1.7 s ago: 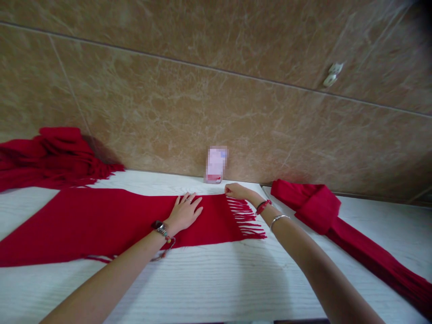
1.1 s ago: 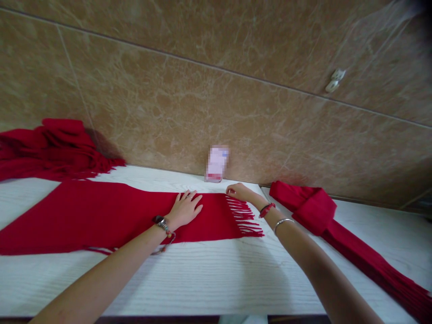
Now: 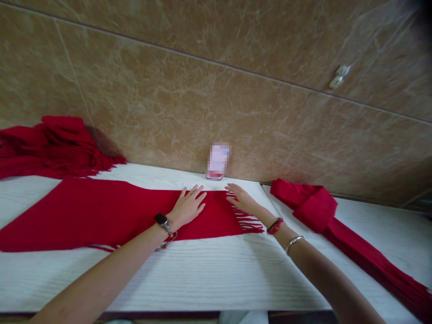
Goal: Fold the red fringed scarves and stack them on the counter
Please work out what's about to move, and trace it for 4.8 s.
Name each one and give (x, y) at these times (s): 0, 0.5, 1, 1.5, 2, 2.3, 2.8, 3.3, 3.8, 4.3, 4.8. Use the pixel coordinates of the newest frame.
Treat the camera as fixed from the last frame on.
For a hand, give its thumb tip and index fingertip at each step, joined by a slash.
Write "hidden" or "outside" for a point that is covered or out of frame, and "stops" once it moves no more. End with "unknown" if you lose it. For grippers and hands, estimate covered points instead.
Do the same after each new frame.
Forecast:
left hand: (203, 204)/(206, 195) (205, 209)/(208, 198) (205, 209)/(206, 198) (203, 214)/(203, 201) (201, 215)/(203, 204) (201, 227)/(202, 210) (204, 235)/(206, 214) (190, 236)/(200, 228) (191, 227)/(200, 222) (193, 227)/(198, 228) (184, 228)/(196, 230)
right hand: (228, 199)/(224, 190) (228, 199)/(225, 189) (244, 199)/(240, 194) (224, 219)/(221, 203) (250, 210)/(248, 197) (217, 229)/(212, 211) (247, 220)/(245, 204) (226, 235)/(217, 219) (230, 231)/(217, 227) (231, 224)/(226, 227) (234, 225)/(228, 227)

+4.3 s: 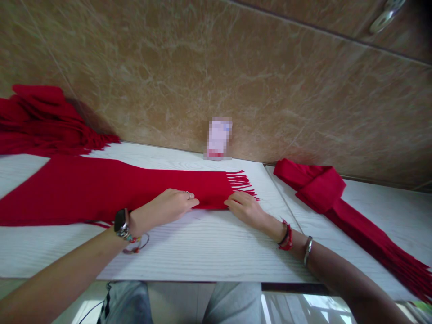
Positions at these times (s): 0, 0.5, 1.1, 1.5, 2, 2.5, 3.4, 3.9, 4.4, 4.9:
left hand: (189, 206)/(195, 207) (180, 207)/(193, 208) (175, 206)/(186, 207) (186, 207)/(189, 208) (186, 210)/(202, 214) (198, 209)/(208, 197) (217, 183)/(215, 172) stops
right hand: (229, 204)/(224, 206) (231, 204)/(225, 206) (231, 201)/(228, 204) (231, 199)/(228, 203) (232, 212)/(227, 215) (232, 202)/(224, 189) (222, 180)/(218, 171) (246, 175)/(243, 169) (234, 172)/(230, 174) (240, 170)/(236, 173)

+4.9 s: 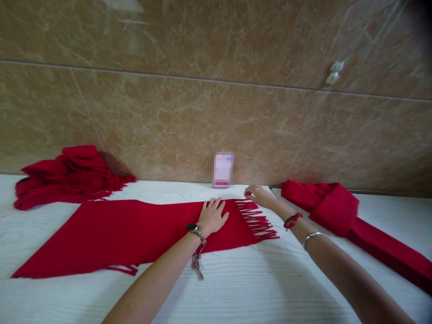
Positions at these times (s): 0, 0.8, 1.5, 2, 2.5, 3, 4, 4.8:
left hand: (228, 212)/(225, 202) (228, 212)/(225, 202) (228, 212)/(225, 202) (228, 211)/(226, 202) (228, 211)/(225, 201) (226, 210)/(226, 201) (222, 209)/(219, 200) (195, 213)/(192, 202)
right hand: (249, 196)/(246, 198) (242, 195)/(238, 198) (243, 204)/(239, 197) (265, 213)/(258, 203) (258, 227)/(249, 214) (245, 212)/(241, 199) (229, 205)/(226, 195) (250, 206)/(245, 199)

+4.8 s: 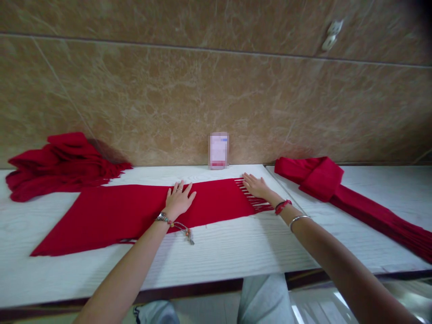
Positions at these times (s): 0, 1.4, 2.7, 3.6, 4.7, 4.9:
red fringed scarf: (157, 207) (159, 205) (170, 205) stops
right hand: (245, 184)/(241, 178) (230, 187)/(227, 179) (233, 190)/(229, 181) (267, 187)/(262, 181) (264, 190)/(257, 188) (262, 195)/(254, 186)

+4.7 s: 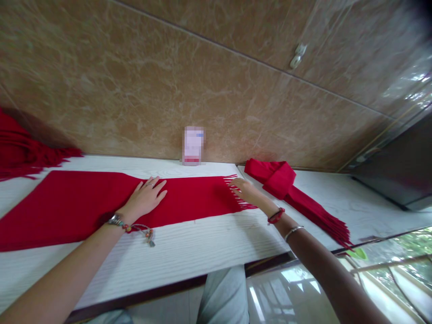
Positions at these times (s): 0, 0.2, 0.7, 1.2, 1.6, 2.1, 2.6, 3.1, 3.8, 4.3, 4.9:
left hand: (164, 192)/(165, 182) (164, 192)/(165, 182) (164, 192)/(165, 182) (164, 193)/(164, 183) (119, 178)/(119, 167) (78, 192)/(79, 181) (64, 187)/(53, 177) (55, 191)/(47, 181) (133, 207)/(138, 194) (125, 228)/(137, 223) (131, 228)/(140, 228)
right hand: (233, 189)/(228, 186) (231, 193)/(225, 185) (211, 185)/(208, 175) (226, 180)/(224, 173) (173, 192)/(171, 182) (177, 192)/(174, 182) (176, 192)/(171, 181) (173, 196)/(168, 187) (159, 228)/(150, 216) (164, 223)/(150, 227) (157, 224)/(158, 229)

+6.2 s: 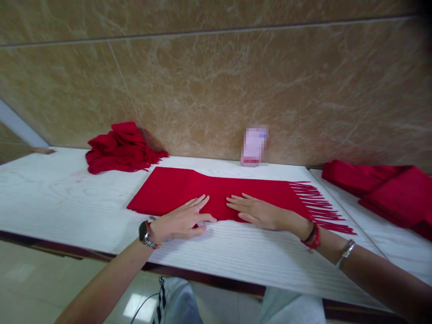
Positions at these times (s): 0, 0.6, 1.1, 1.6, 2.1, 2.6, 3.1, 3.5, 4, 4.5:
left hand: (204, 229)/(216, 221) (211, 226)/(213, 223) (225, 234)/(231, 220) (223, 234)/(231, 219) (222, 230)/(229, 218) (224, 226)/(234, 218) (230, 210)/(234, 194) (228, 209)/(222, 186) (228, 208)/(222, 187) (166, 174)/(165, 167)
right hand: (237, 216)/(223, 206) (248, 228)/(232, 221) (240, 215)/(227, 209) (233, 192)/(224, 183) (242, 193)/(235, 180) (263, 228)/(246, 220) (256, 208)/(247, 193) (264, 191)/(261, 180) (277, 189)/(272, 176) (240, 199)/(233, 185)

